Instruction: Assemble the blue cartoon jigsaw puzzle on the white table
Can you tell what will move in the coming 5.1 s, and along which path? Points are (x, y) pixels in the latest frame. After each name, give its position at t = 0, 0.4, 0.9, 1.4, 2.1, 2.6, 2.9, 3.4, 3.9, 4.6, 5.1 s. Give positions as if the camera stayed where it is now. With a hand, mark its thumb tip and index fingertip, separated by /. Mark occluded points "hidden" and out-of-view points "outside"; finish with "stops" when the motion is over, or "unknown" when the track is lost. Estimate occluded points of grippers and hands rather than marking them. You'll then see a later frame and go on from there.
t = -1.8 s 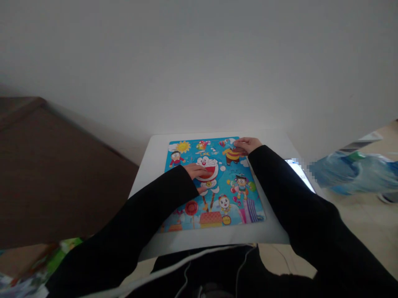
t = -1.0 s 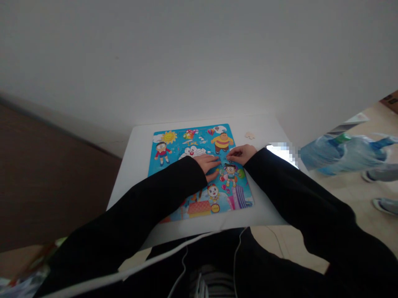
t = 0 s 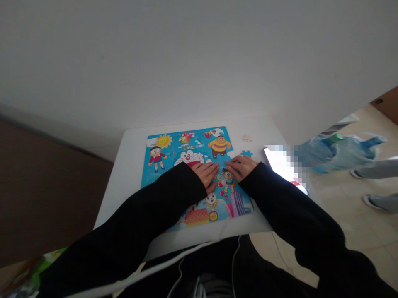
blue and white puzzle piece: hidden (251, 163) (239, 157) (225, 155) (211, 162) stops
left hand: (216, 180)/(219, 168) (216, 181)/(218, 172) (216, 183)/(218, 177) (216, 184)/(216, 178) (207, 167)/(207, 165) (211, 167)/(211, 165) (211, 167)/(211, 162) (211, 167)/(211, 162) (210, 170)/(211, 162) (206, 171)/(208, 167) (209, 173)/(211, 164)
right hand: (229, 165)/(228, 159) (247, 166)/(245, 156) (243, 154)/(239, 154) (229, 154)/(225, 153) (215, 165)/(212, 162) (219, 166)/(218, 160) (218, 163)/(217, 160) (218, 161)/(217, 158) (218, 163)/(217, 160) (222, 160)/(219, 162) (219, 164)/(216, 164)

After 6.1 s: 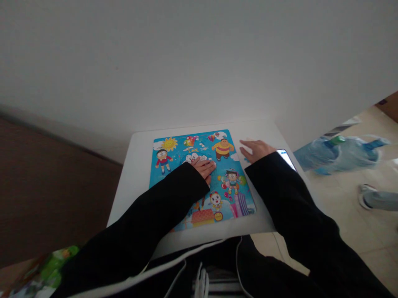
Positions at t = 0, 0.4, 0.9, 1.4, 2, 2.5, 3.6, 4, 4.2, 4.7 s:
pale puzzle piece with beige back: (248, 141) (247, 141) (212, 154) (198, 159) (194, 137) (186, 141) (212, 129) (195, 137) (194, 137) (185, 205)
left hand: (209, 175)/(215, 166) (211, 181)/(215, 166) (206, 166)/(208, 155) (194, 161)/(196, 154) (181, 144)/(179, 145) (183, 145)/(182, 139) (186, 145)/(187, 141) (191, 147)/(194, 143) (192, 146)/(195, 145) (173, 203)/(172, 191)
right hand: (240, 149)/(237, 143) (246, 146)/(244, 142) (217, 154)/(216, 152) (204, 158)/(203, 156) (196, 136)/(194, 136) (193, 141)/(190, 139) (213, 123)/(210, 121) (195, 137)/(191, 130) (192, 142)/(188, 134) (189, 203)/(186, 200)

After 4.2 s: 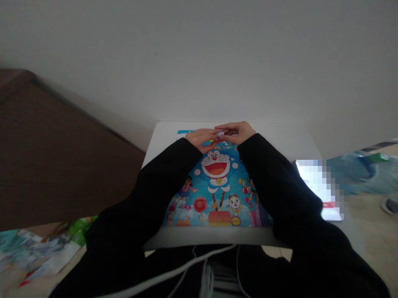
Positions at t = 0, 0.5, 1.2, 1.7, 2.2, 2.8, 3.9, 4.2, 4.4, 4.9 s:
pale puzzle piece with beige back: (220, 134) (204, 200) (204, 211) (207, 213) (207, 212) (208, 212) (183, 211) (185, 206) (183, 210) hidden
left hand: (216, 143)/(219, 142) (194, 199)/(195, 187) (199, 221)/(201, 217) (204, 228)/(205, 226) (204, 236)/(208, 230) (205, 236)/(210, 227) unknown
right hand: (218, 139)/(214, 130) (208, 201)/(204, 197) (211, 217)/(209, 210) (211, 213)/(206, 206) (209, 210)/(201, 208) (209, 210)/(204, 207) (190, 228)/(183, 225) (187, 244)/(184, 213) (216, 213)/(211, 192) (275, 167)/(268, 154)

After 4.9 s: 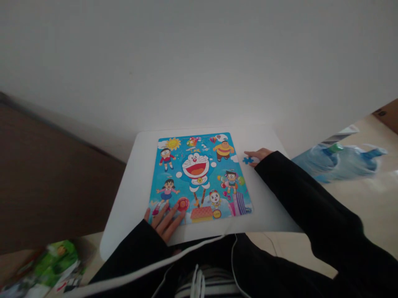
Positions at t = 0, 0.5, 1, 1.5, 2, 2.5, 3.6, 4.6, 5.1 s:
solid blue puzzle piece: (248, 161) (206, 140) (185, 141) (186, 141) (210, 138) (205, 137) (207, 137) (239, 166) (239, 199)
left hand: (185, 245)/(184, 213) (171, 188)/(173, 169) (182, 149)/(183, 142) (183, 150)/(184, 141) (184, 150)/(184, 141) (184, 151)/(184, 141) (183, 151)/(183, 141) (187, 177)/(189, 155) (176, 201)/(173, 174)
right hand: (251, 163)/(244, 152) (208, 146)/(205, 140) (189, 143)/(186, 140) (189, 144)/(188, 139) (213, 141)/(209, 136) (211, 139)/(201, 138) (208, 143)/(205, 136) (243, 174)/(239, 165) (244, 210)/(239, 203)

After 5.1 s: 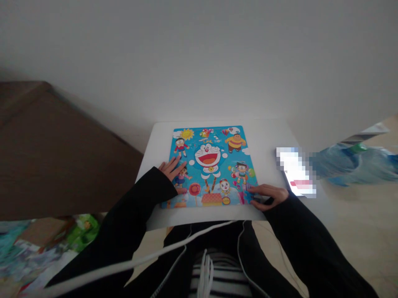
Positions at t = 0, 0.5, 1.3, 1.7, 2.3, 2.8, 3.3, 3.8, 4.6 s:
solid blue puzzle piece: (248, 188) (231, 172) (200, 145) (199, 147) (199, 149) (194, 149) (194, 149) (194, 147) (193, 151)
left hand: (187, 186)/(185, 162) (189, 185)/(184, 160) (195, 156)/(197, 150) (196, 154)/(197, 152) (199, 153)/(198, 146) (173, 175)/(173, 158) (174, 182)/(176, 167) (171, 190)/(176, 178) (196, 152)/(198, 147)
right hand: (252, 199)/(248, 192) (233, 180)/(227, 173) (202, 151)/(201, 146) (202, 151)/(202, 148) (242, 129)/(239, 129) (232, 168)/(229, 154) (226, 156)/(224, 148) (199, 155)/(194, 145) (198, 150)/(197, 146)

